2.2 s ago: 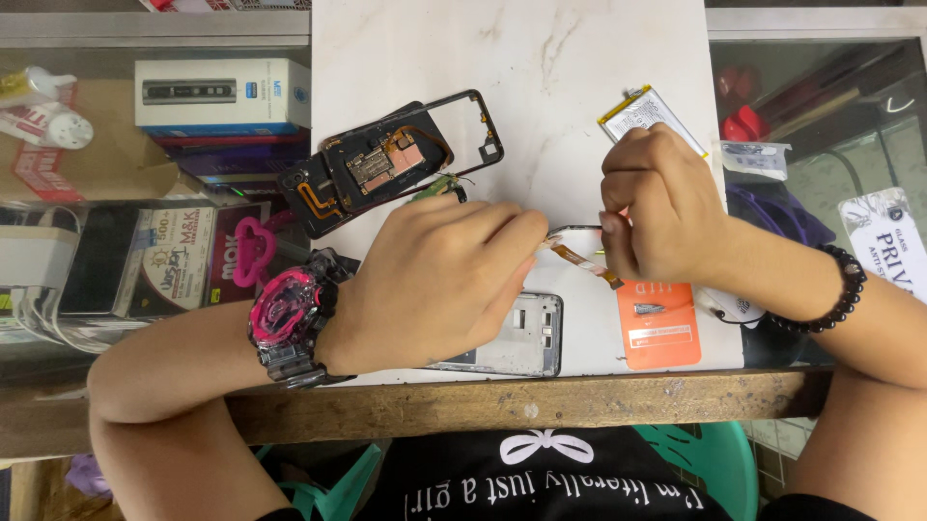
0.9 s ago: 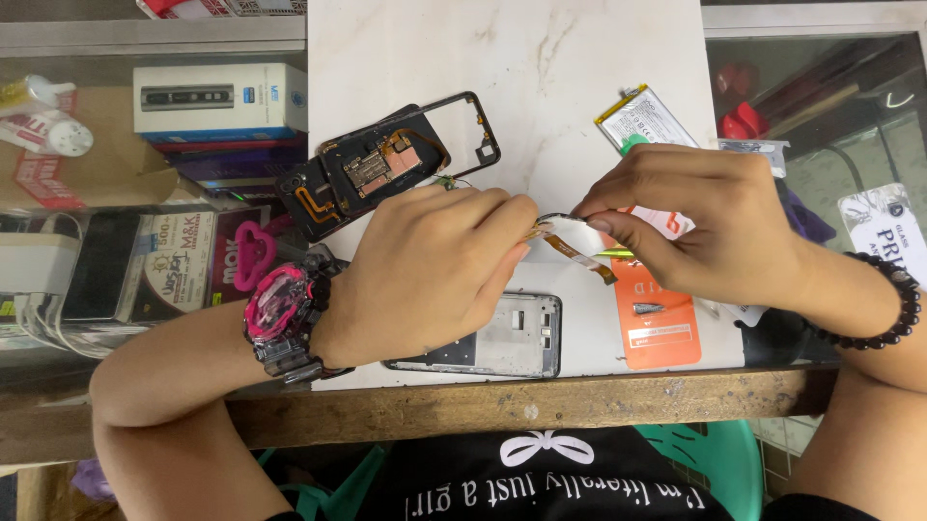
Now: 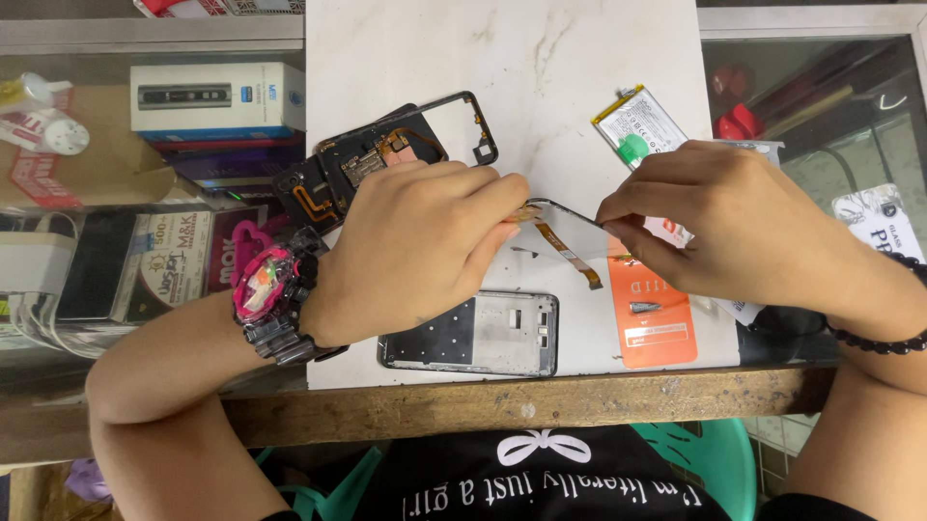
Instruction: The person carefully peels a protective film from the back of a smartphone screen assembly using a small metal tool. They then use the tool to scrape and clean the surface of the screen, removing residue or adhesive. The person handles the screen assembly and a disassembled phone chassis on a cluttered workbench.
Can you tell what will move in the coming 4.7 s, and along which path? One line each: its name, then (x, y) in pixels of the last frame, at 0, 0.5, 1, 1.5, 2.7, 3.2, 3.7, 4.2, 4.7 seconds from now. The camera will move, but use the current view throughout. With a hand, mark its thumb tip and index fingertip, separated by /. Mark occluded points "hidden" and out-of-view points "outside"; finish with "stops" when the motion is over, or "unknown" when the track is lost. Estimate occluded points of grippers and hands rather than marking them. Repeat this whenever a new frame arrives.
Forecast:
phone screen assembly with orange flex cable: (562, 223) (559, 217) (559, 217) (551, 213) stops
left hand: (516, 232)/(514, 209) (514, 232)/(509, 209) (515, 232)/(506, 206) (502, 226)/(488, 200) (489, 215)/(478, 177) (496, 218)/(478, 188) stops
right hand: (617, 235)/(611, 222) (618, 217)/(629, 216) (611, 218)/(632, 214) (631, 228)/(637, 212) (601, 199)/(605, 188) (612, 196)/(609, 183) (624, 205)/(621, 192) (649, 199)/(653, 189) (696, 201)/(692, 185)

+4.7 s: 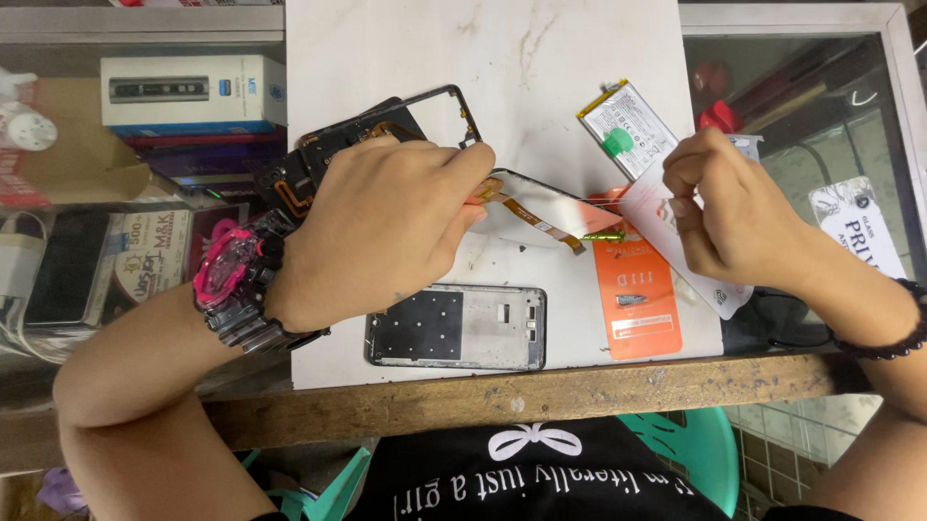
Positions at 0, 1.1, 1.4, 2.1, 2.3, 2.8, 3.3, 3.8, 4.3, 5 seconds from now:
left hand: (485, 211)/(472, 189) (487, 215)/(474, 193) (486, 212)/(473, 190) (484, 212)/(471, 188) (480, 216)/(465, 197) (482, 223)/(473, 201) (486, 221)/(475, 196) (479, 223)/(474, 196) (482, 226)/(475, 202) (485, 231)/(481, 213)
right hand: (683, 199)/(680, 183) (847, 172)/(860, 160) (871, 173)/(875, 165) (893, 157)/(884, 154) (896, 120)/(869, 127) (623, 229)/(625, 189) (671, 190)/(661, 211) (679, 164)/(678, 180) (650, 193)/(651, 195) (591, 214)/(629, 206)

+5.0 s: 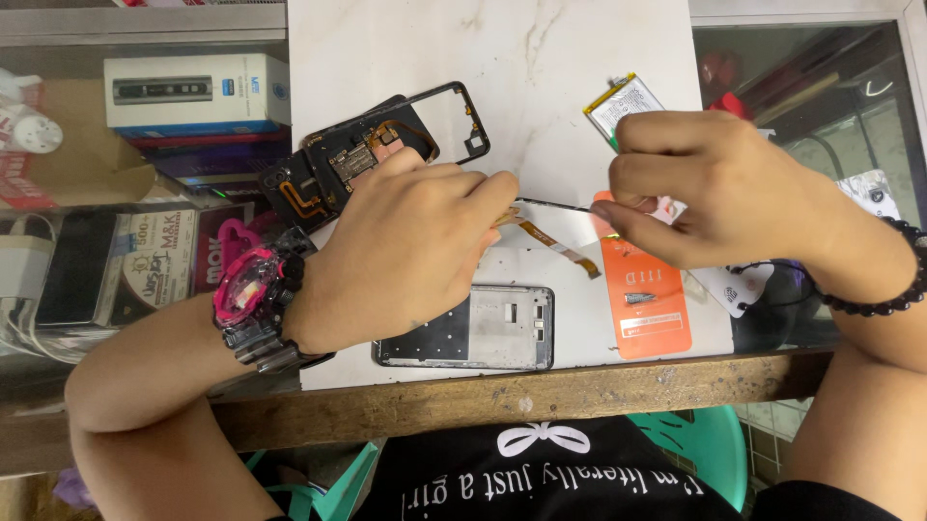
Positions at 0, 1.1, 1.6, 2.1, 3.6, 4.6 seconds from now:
right hand: (604, 218)/(645, 211) (573, 210)/(616, 194) (564, 214)/(602, 188) (608, 174)/(670, 212) (617, 153)/(669, 144) (559, 190)/(562, 183)

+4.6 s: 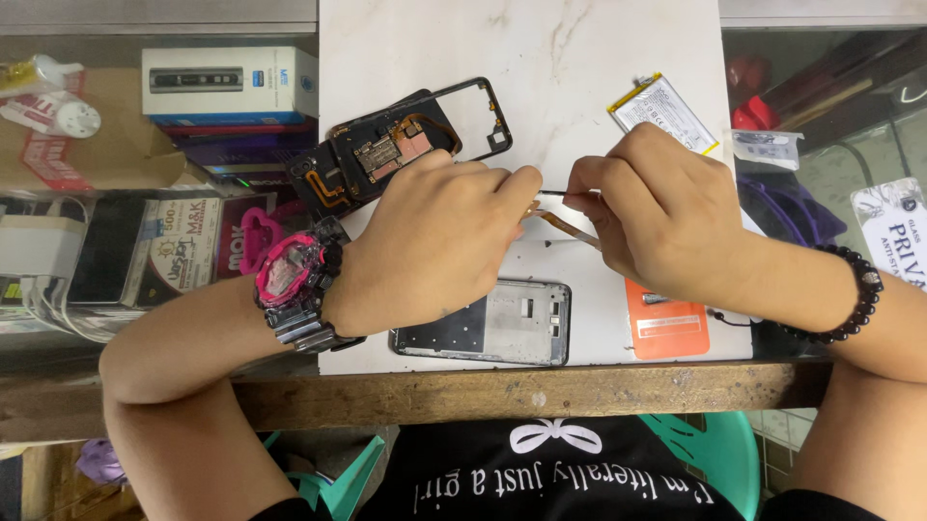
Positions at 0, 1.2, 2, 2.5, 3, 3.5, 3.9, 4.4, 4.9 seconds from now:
left hand: (514, 228)/(509, 214) (517, 231)/(521, 205) (494, 205)/(489, 190) (477, 205)/(467, 189) (503, 232)/(477, 213) (537, 226)/(520, 224) stops
right hand: (580, 187)/(584, 179) (631, 134)/(649, 133) (717, 125)/(705, 109) (667, 227)/(640, 204) (633, 211)/(628, 202) (595, 221)/(602, 204) (590, 205)/(585, 195) (587, 208)/(588, 200) (582, 202)/(586, 202)

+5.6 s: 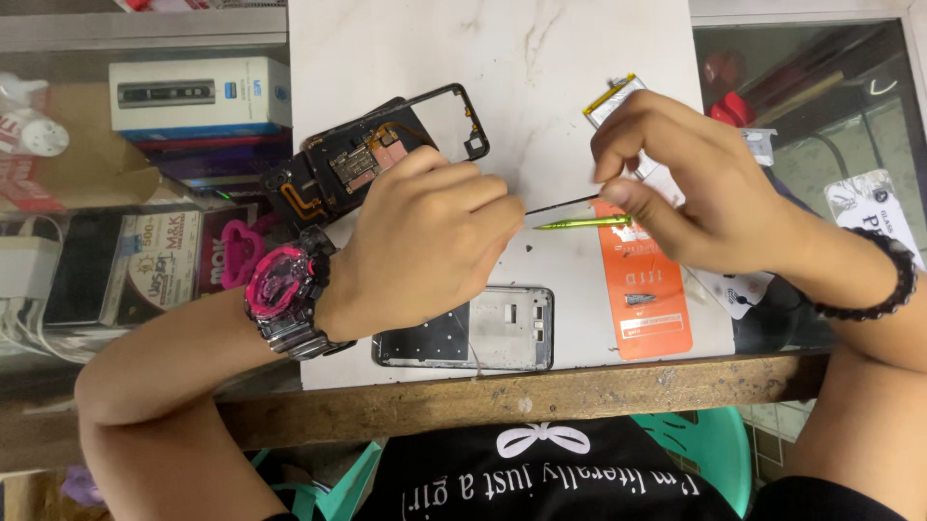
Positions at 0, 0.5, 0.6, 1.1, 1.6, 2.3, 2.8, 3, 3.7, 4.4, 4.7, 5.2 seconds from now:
phone screen assembly with orange flex cable: (545, 208) (540, 213) (541, 213) (548, 220) (546, 215) (541, 202) (544, 184) (543, 166) (556, 143) (558, 180) stops
left hand: (513, 230)/(506, 229) (496, 235)/(502, 229) (494, 237)/(503, 230) (499, 251)/(508, 235) (490, 249)/(505, 230) (509, 224)/(506, 215) (507, 182)/(502, 180) (497, 155)/(496, 154) (505, 143)/(500, 135) (521, 189)/(510, 183) (523, 193)/(508, 184) (518, 185)/(501, 176)
right hand: (606, 191)/(614, 177) (560, 198)/(572, 194) (554, 200)/(572, 189) (579, 207)/(577, 197) (681, 148)/(681, 148) (602, 171)/(609, 177) (665, 134)/(659, 122) (665, 128)/(656, 123) (680, 96)/(678, 103) (666, 106)/(682, 123) (674, 117)/(696, 128) (692, 167)/(698, 162)

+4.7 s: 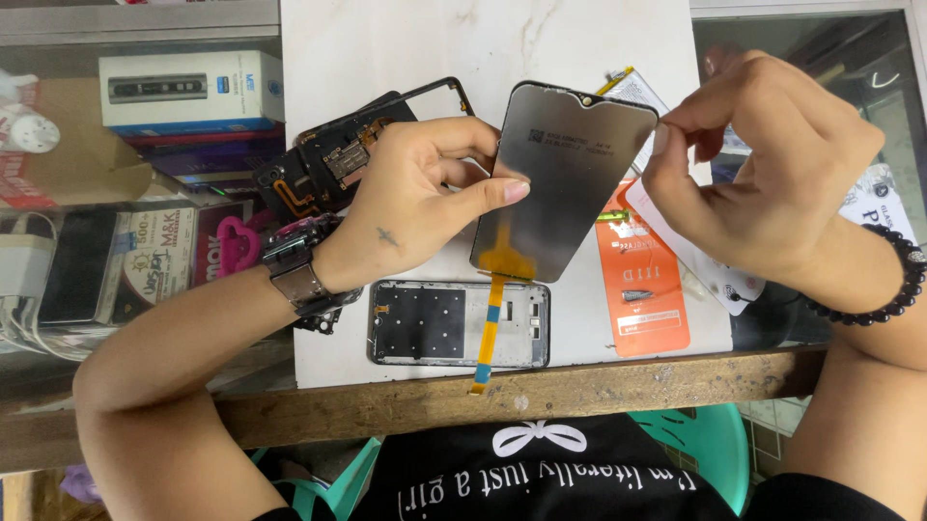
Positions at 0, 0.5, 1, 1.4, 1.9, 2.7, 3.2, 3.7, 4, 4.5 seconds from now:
phone screen assembly with orange flex cable: (559, 179) (560, 173) (523, 121) (540, 150) (554, 174) (548, 159) (558, 169) (563, 175) (558, 166) (556, 167)
left hand: (519, 190)/(504, 181) (514, 183)/(496, 173) (486, 131)/(472, 118) (501, 155)/(491, 147) (512, 185)/(493, 178) (504, 173)/(484, 167) (526, 202)/(506, 195) (521, 197)/(505, 188) (513, 183)/(503, 171) (512, 185)/(500, 177)
right hand: (672, 113)/(694, 125) (689, 164)/(696, 159) (679, 194)/(687, 206) (634, 118)/(660, 99) (657, 106)/(662, 114) (628, 121)/(671, 99) (642, 101)/(659, 100) (653, 120)/(664, 116) (654, 129)/(663, 112) (656, 128)/(660, 132)

